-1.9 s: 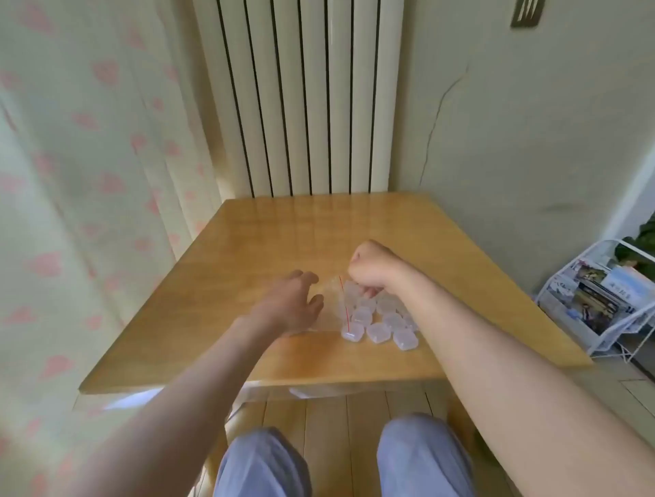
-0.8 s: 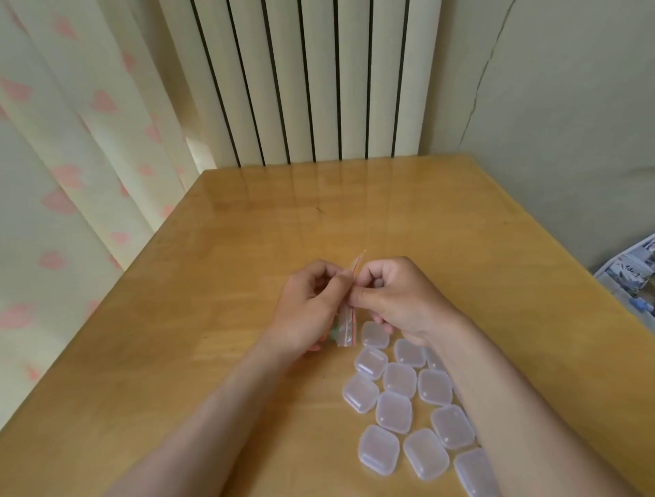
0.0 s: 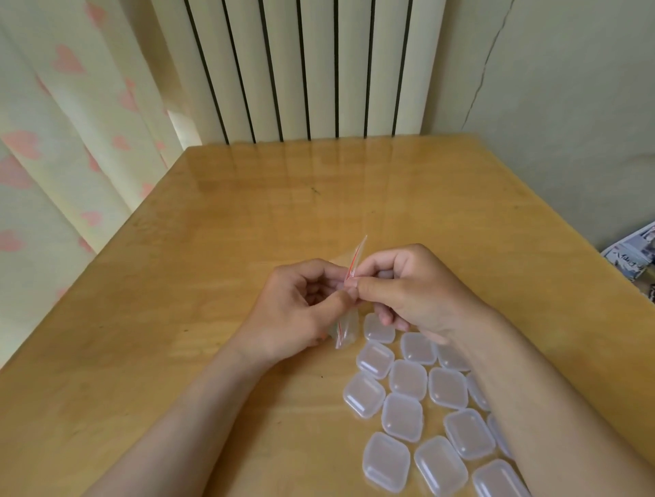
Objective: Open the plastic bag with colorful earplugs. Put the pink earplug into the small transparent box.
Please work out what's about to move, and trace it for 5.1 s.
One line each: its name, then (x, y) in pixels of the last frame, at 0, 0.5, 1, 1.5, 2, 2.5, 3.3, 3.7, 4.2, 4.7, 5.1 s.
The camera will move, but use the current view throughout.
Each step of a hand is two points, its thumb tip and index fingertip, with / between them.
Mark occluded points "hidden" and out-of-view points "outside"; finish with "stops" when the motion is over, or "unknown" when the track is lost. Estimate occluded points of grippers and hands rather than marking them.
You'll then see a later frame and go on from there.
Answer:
clear zip bag of colorful earplugs: (345, 320) (341, 323) (341, 319) (322, 298) (339, 296) (338, 296) (304, 297) (321, 318) stops
small transparent box: (379, 328) (379, 328) (379, 328) (379, 328) (379, 328) (379, 328) (377, 326) (382, 299) (372, 253) (359, 272) (364, 272)
left hand: (352, 288)/(356, 287) (341, 280)/(348, 290) (343, 281)/(347, 295) (300, 254)/(305, 269) (351, 327)/(334, 247) (350, 346)/(331, 244) (302, 347)/(299, 247) (342, 350)/(324, 241) (366, 282)/(356, 238) (369, 296)/(350, 248) (358, 287)/(354, 255)
right hand: (349, 284)/(350, 292) (341, 281)/(355, 301) (350, 276)/(350, 297) (385, 275)/(404, 284) (380, 280)/(397, 281) (370, 251)/(376, 272) (370, 325)/(367, 305) (371, 303)/(376, 293) (376, 269)/(369, 240) (376, 281)/(368, 258) (375, 274)/(365, 258)

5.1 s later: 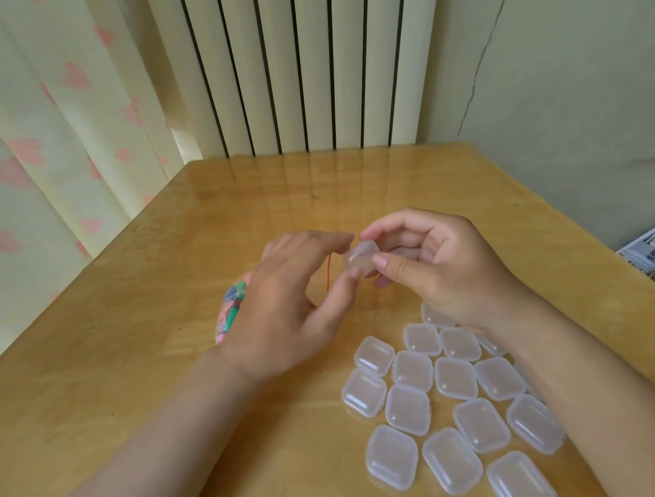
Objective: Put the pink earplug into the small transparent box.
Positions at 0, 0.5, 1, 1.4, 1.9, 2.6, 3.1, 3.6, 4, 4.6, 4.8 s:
clear zip bag of colorful earplugs: (319, 285) (319, 285) (319, 285) (319, 285) (298, 325) (307, 337) (310, 334) (319, 320) (334, 341) stops
small transparent box: (362, 257) (361, 260) (338, 250) (276, 241) (318, 257) (328, 257) (326, 259) (319, 256) (345, 276) (360, 296) (354, 291)
pink foam earplug: hidden hidden hidden hidden hidden hidden (331, 317) (362, 281) (367, 241) (347, 263) (352, 262)
left hand: (356, 269)/(351, 239) (361, 275)/(354, 253) (300, 223)/(310, 215) (251, 234)/(264, 222) (294, 245)/(293, 231) (303, 243)/(307, 244) (303, 242)/(305, 245) (297, 243)/(299, 242) (329, 246)/(339, 235) (355, 262)/(358, 256) (350, 259)/(352, 257)
right hand: (373, 259)/(362, 242) (366, 273)/(353, 242) (356, 267)/(350, 235) (348, 306)/(325, 298) (380, 317)/(360, 340) (327, 329)/(345, 326) (341, 326)/(351, 328) (366, 292)/(377, 284) (371, 251)/(363, 237) (353, 272)/(354, 267) (359, 265)/(361, 263)

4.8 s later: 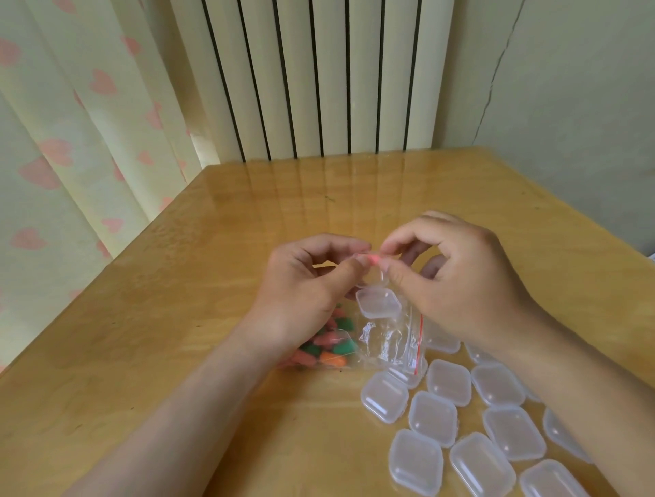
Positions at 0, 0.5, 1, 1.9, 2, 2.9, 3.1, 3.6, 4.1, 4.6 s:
clear zip bag of colorful earplugs: (358, 340) (345, 327) (332, 334) (329, 330) (337, 322) (352, 330) stops
small transparent box: (377, 289) (332, 264) (336, 269) (335, 265) (334, 263) (373, 259) (368, 256) (357, 252) (356, 256) (361, 273)
pink foam earplug: (374, 259) (325, 242) (328, 249) (326, 246) (325, 247) (358, 234) (355, 230) (348, 231) (347, 239) (355, 243)
pink foam earplug: hidden hidden hidden hidden (357, 313) (388, 242) (377, 255) (371, 268) (370, 277) (369, 295)
left hand: (372, 256)/(374, 255) (326, 239)/(324, 240) (327, 245)/(327, 245) (321, 242)/(323, 241) (320, 242)/(322, 240) (365, 240)/(359, 231) (360, 239)/(356, 227) (354, 240)/(348, 222) (354, 247)/(348, 228) (362, 245)/(359, 240)
right hand: (381, 263)/(383, 261) (412, 300)/(412, 294) (377, 334)/(373, 348) (341, 336)/(349, 334) (356, 322)/(362, 316) (387, 248)/(390, 235) (380, 256)/(379, 252) (382, 264)/(367, 267) (370, 283)/(372, 276) (374, 284)/(378, 294)

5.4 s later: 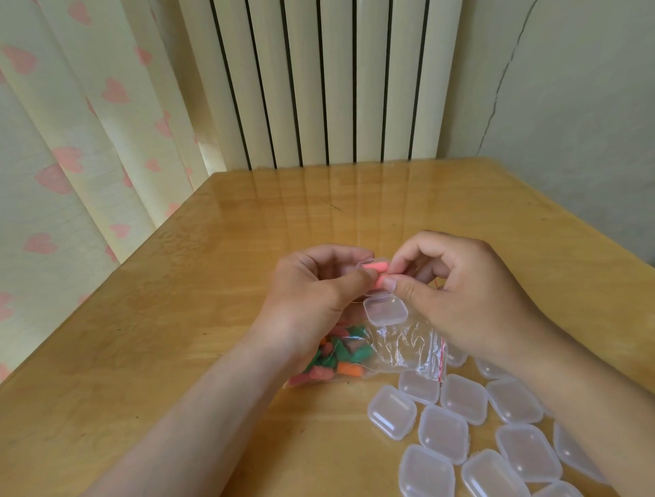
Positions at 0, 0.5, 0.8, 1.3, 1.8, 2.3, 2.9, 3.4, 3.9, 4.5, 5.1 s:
small transparent box: (382, 295) (374, 276) (383, 279) (381, 266) (383, 262) (370, 262) (373, 264) (378, 279) (377, 270) (388, 268) (367, 275)
pink foam earplug: (384, 281) (374, 283) (382, 289) (380, 273) (383, 269) (373, 269) (372, 280) (376, 291) (379, 283) (389, 272) hidden
left hand: (388, 272)/(379, 257) (372, 284)/(372, 263) (378, 289)/(380, 265) (379, 281)/(381, 249) (374, 277)/(374, 237) (370, 272)/(371, 247) (362, 274)/(379, 256) (372, 281)/(381, 264) (377, 275)/(380, 260) (385, 281)/(390, 262) (351, 282)/(360, 266)
right hand: (381, 279)/(390, 279) (378, 288)/(387, 282) (378, 278)/(395, 257) (385, 283)/(384, 245) (386, 282)/(386, 240) (397, 267)/(400, 259) (391, 281)/(370, 273) (382, 287)/(369, 280) (397, 273)/(376, 266) (391, 273)/(382, 263) (389, 283)/(360, 265)

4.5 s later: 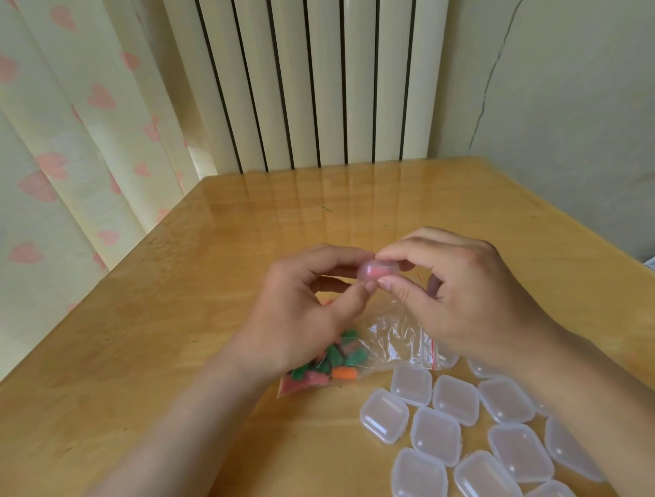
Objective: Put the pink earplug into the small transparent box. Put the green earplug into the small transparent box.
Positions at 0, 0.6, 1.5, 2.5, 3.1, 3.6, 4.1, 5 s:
clear zip bag of colorful earplugs: (362, 346) (362, 346) (362, 346) (384, 371) (391, 385) (523, 367) (491, 373) (341, 382)
small transparent box: (378, 271) (358, 278) hidden hidden (341, 299) stops
small transparent box: (436, 436) (436, 436) (436, 436) (436, 436) (448, 424) hidden hidden hidden
small transparent box: (419, 477) (419, 477) (419, 477) (419, 477) (420, 457) (545, 429) (511, 416) hidden
small transparent box: (551, 491) (551, 491) (551, 491) outside hidden hidden hidden hidden
left hand: (375, 284)/(380, 264) (342, 285)/(351, 269) (336, 305)/(342, 286) (415, 384)/(400, 320) outside/(403, 350) (573, 478)/(522, 340) (509, 467)/(467, 322) (329, 422)/(343, 342)
right hand: (381, 276)/(372, 265) (381, 286)/(351, 268) (360, 330)/(333, 286) (449, 486)/(433, 327) (434, 496)/(434, 346) (574, 458)/(541, 330) (577, 457)/(535, 327) (490, 368)/(483, 369)

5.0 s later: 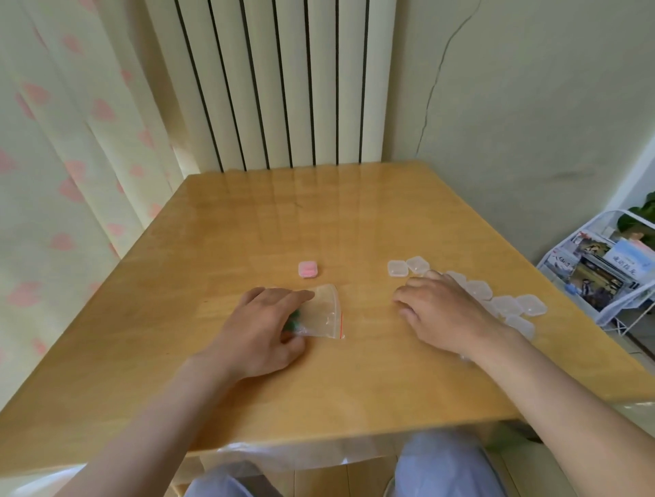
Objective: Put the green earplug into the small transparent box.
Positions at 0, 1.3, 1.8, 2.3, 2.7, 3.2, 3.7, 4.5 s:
clear zip bag of colorful earplugs: (307, 314) (302, 312) (302, 312) (302, 312) (302, 312) (296, 314) (293, 315) (298, 299)
small transparent box: hidden (320, 245) (323, 243) (323, 246) (312, 243) (296, 259) (300, 263) (296, 257)
left hand: (300, 337)/(309, 294) (316, 243)/(316, 240) (319, 251)/(316, 235) (319, 252)/(315, 239) (294, 232)/(295, 225) (285, 251)/(295, 244) (284, 253)/(293, 244) (282, 251)/(288, 240)
right hand: (398, 305)/(396, 308) (325, 252)/(322, 235) (325, 254)/(319, 229) (327, 261)/(318, 230) (317, 264)/(315, 230) (340, 295)/(339, 297) (310, 301)/(324, 300) (321, 257)/(316, 261)

